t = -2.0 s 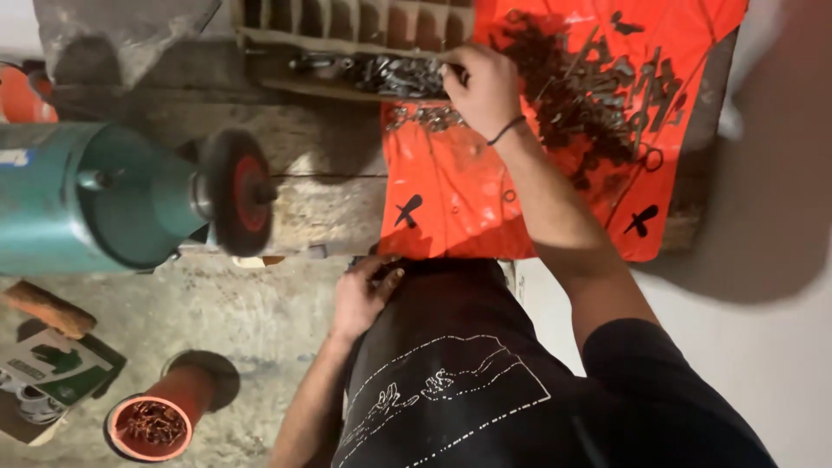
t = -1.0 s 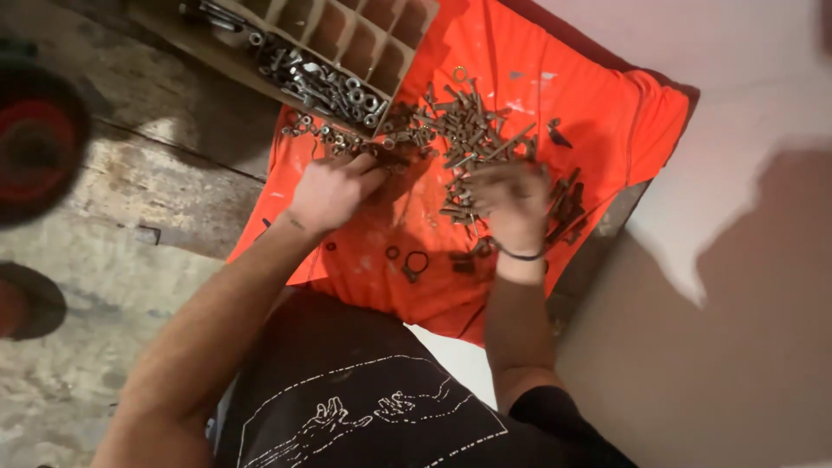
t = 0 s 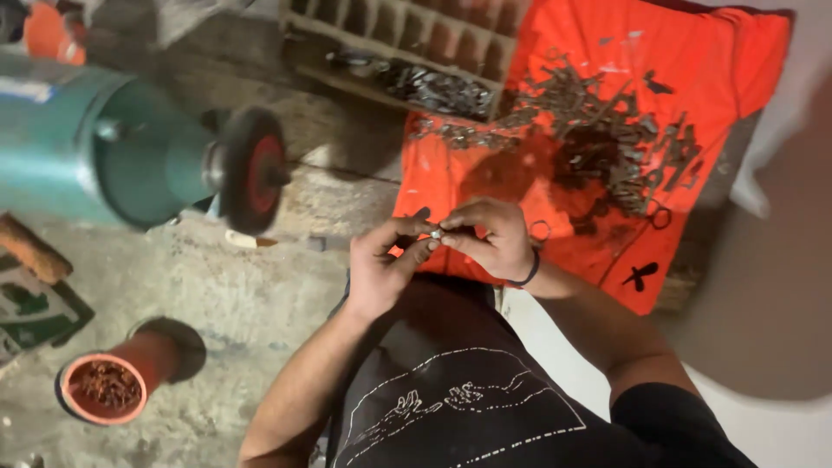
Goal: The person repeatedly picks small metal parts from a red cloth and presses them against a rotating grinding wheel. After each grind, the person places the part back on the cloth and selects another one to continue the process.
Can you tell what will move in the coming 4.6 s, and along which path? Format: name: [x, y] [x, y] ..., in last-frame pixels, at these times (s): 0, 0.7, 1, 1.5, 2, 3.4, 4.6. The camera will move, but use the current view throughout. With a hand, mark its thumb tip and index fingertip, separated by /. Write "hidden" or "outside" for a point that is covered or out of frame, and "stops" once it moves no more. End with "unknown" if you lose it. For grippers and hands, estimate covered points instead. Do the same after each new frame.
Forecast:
small metal washer: [437, 234] [305, 264] [314, 255] [316, 252] [316, 251] [311, 255] [314, 259]
left hand: [432, 243]/[429, 230] [299, 274]/[300, 268] [308, 267]/[305, 259] [311, 260]/[307, 252] [310, 262]/[311, 255] [298, 264]/[302, 259] [308, 266]/[312, 261]
right hand: [446, 236]/[449, 224] [311, 262]/[310, 261] [321, 253]/[320, 254] [329, 248]/[327, 247] [328, 251]/[324, 252] [322, 252]/[321, 255] [323, 259]/[319, 257]

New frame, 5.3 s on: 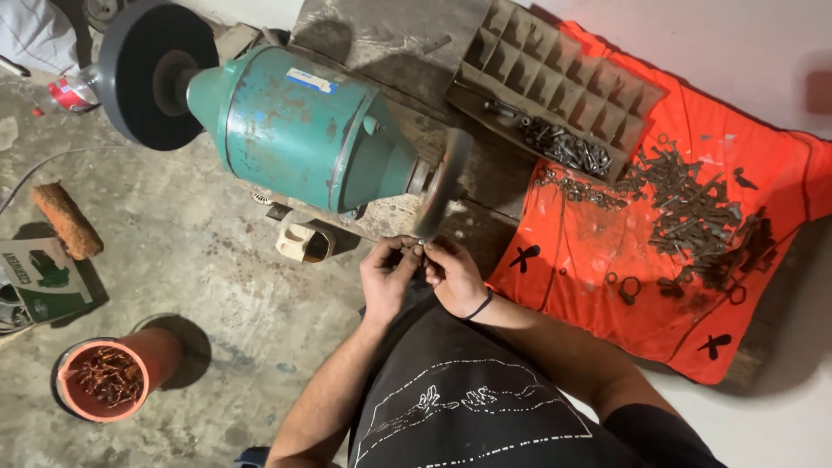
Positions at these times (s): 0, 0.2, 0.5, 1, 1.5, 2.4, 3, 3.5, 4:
right hand: [430, 246]/[427, 246] [428, 251]/[421, 247] [429, 249]/[423, 249] [426, 241]/[423, 240] [427, 249]/[423, 249] [432, 243]/[428, 244] [435, 242]/[428, 245] [428, 252]/[421, 258] [439, 253]/[438, 260]

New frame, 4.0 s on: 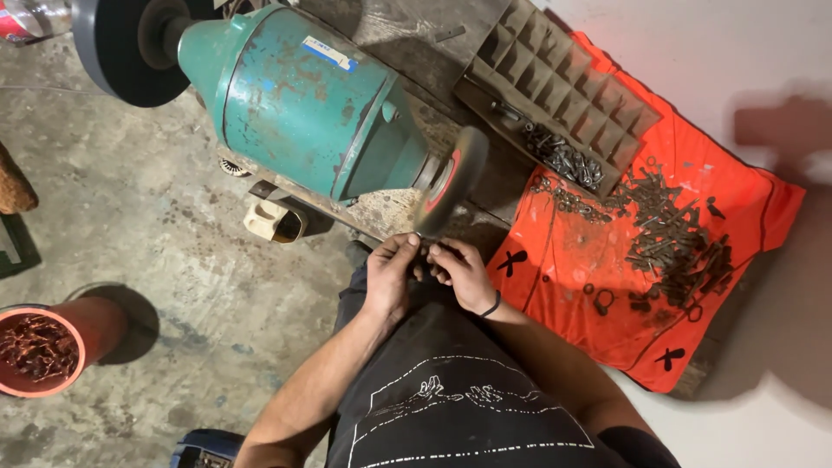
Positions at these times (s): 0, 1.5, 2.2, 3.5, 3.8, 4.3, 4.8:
small metal washer: [422, 238] [443, 274] [618, 197] hidden hidden hidden hidden
small metal washer: hidden hidden hidden [589, 220] [593, 228] [529, 248] [441, 258]
left hand: [412, 238]/[422, 244] [435, 275]/[433, 282] [485, 281]/[478, 293] [583, 220]/[581, 215] [590, 226]/[588, 227] [522, 249]/[520, 249] [435, 266]/[436, 255]
right hand: [434, 249]/[432, 257] [454, 283]/[457, 268] [619, 203]/[626, 196] [628, 233]/[632, 225] [616, 236]/[619, 225] [536, 249]/[536, 246] [449, 259]/[448, 263]

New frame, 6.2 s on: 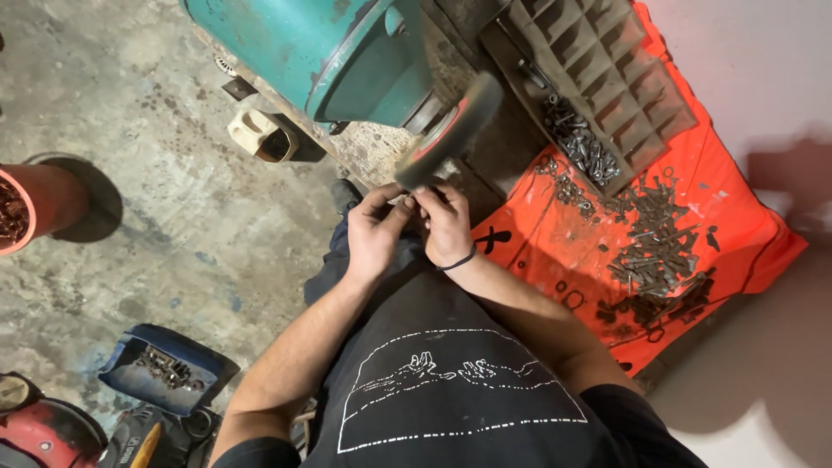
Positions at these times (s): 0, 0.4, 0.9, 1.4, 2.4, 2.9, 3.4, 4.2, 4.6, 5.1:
left hand: [408, 201]/[409, 188] [398, 209]/[399, 207] [400, 213]/[396, 203] [409, 220]/[403, 194] [398, 215]/[394, 209] [400, 219]/[402, 203] [407, 211]/[401, 188] [398, 206]/[405, 198] [393, 207]/[389, 203] [406, 212]/[405, 197]
right hand: [419, 188]/[415, 189] [414, 206]/[416, 203] [413, 204]/[410, 202] [420, 188]/[416, 189] [411, 210]/[414, 203] [417, 198]/[411, 205] [425, 190]/[418, 190] [420, 199]/[413, 200] [407, 206]/[408, 196] [423, 194]/[418, 196]

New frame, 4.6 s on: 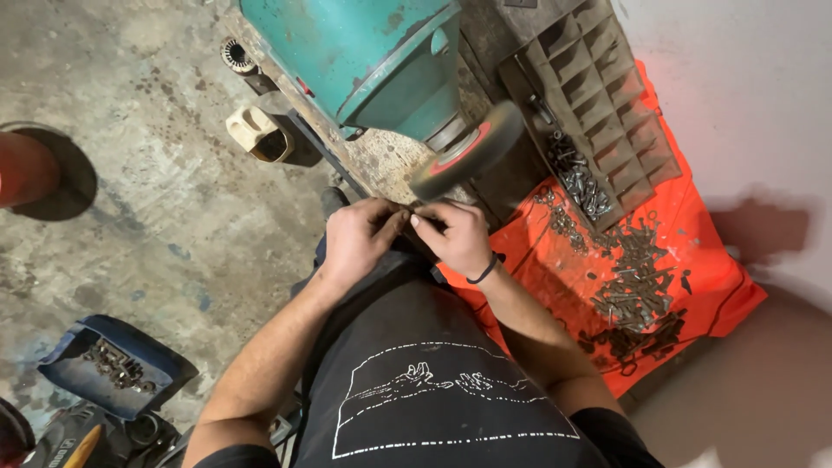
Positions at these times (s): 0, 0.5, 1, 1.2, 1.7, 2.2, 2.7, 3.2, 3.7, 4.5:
left hand: [402, 217]/[398, 213] [414, 223]/[413, 208] [415, 216]/[417, 207] [409, 220]/[413, 214] [410, 208]/[413, 206] [410, 225]/[411, 212] [404, 234]/[413, 215] [417, 230]/[416, 207] [415, 217]/[415, 204] [408, 218]/[408, 214]
right hand: [415, 217]/[417, 208] [429, 208]/[424, 209] [434, 206]/[434, 207] [424, 213]/[423, 213] [426, 206]/[423, 207] [426, 222]/[426, 217] [427, 220]/[423, 223] [433, 208]/[427, 210] [432, 205]/[433, 204] [420, 223]/[420, 216]

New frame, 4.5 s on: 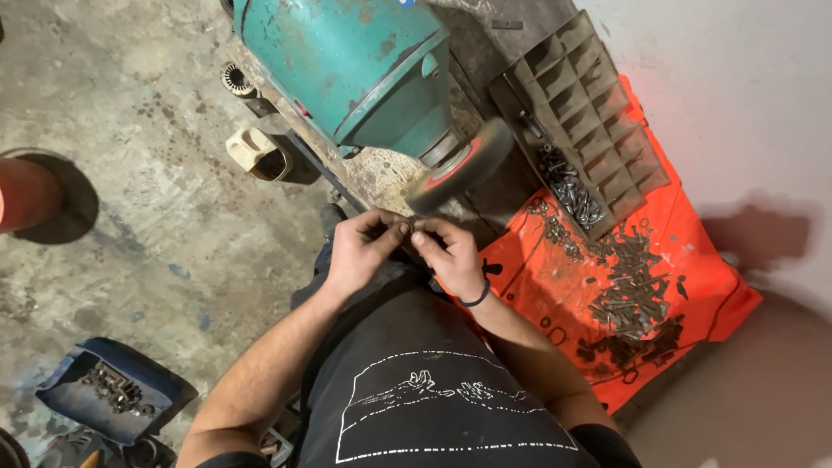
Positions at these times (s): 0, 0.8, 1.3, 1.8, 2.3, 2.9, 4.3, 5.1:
small metal washer: [411, 229] [412, 221] [415, 222] [413, 219] [406, 228] [411, 219] [414, 216] [429, 226]
right hand: [416, 235]/[415, 229] [420, 220]/[416, 219] [421, 227]/[418, 221] [421, 224]/[420, 220] [412, 235]/[412, 228] [417, 223]/[415, 224] [417, 215]/[409, 217] [434, 234]/[431, 223]

